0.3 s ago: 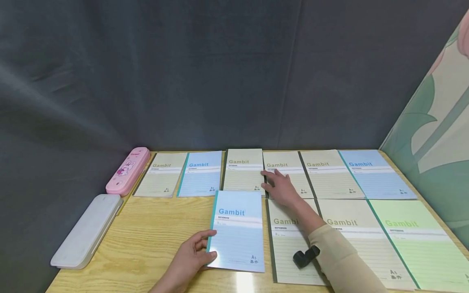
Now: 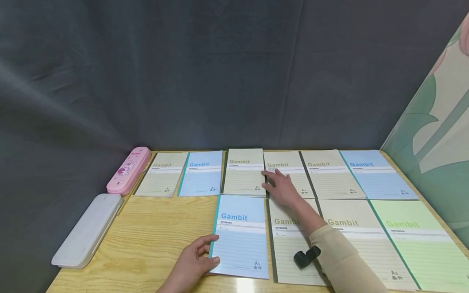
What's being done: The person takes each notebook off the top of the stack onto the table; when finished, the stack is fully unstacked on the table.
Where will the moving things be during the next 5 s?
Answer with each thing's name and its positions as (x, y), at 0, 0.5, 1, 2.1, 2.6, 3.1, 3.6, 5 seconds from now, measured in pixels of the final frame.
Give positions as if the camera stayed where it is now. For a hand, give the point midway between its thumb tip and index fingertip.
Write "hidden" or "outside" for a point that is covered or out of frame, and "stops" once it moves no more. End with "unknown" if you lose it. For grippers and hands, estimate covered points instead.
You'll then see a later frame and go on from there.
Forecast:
beige Gambit notebook: (244, 171) (244, 171) (244, 171) (244, 171) (244, 171) (244, 171) (243, 172) (227, 188)
left hand: (225, 248) (229, 250) (227, 250) (218, 196) (227, 184) (233, 182) (232, 183) (214, 200)

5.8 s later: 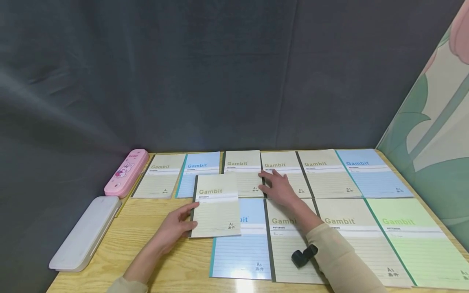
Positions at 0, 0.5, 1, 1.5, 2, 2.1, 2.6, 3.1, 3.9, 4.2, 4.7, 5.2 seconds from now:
beige Gambit notebook: (216, 204) (204, 218) (194, 230) (190, 233) (190, 235) (191, 235) (197, 239) stops
left hand: (204, 213) (191, 225) (177, 237) (173, 242) (176, 237) (176, 237) (175, 235) (177, 221) (214, 192) (222, 189) (226, 185) (227, 180)

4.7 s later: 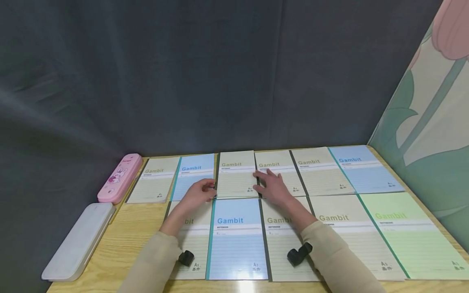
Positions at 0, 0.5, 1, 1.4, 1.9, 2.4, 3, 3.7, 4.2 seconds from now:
beige Gambit notebook: (237, 173) (236, 174) (235, 174) (226, 175) (213, 186) (199, 198) (179, 215) (153, 233) (140, 239)
left hand: (221, 186) (221, 181) (224, 184) (213, 184) (200, 195) (185, 209) (163, 227) (134, 246) (120, 251)

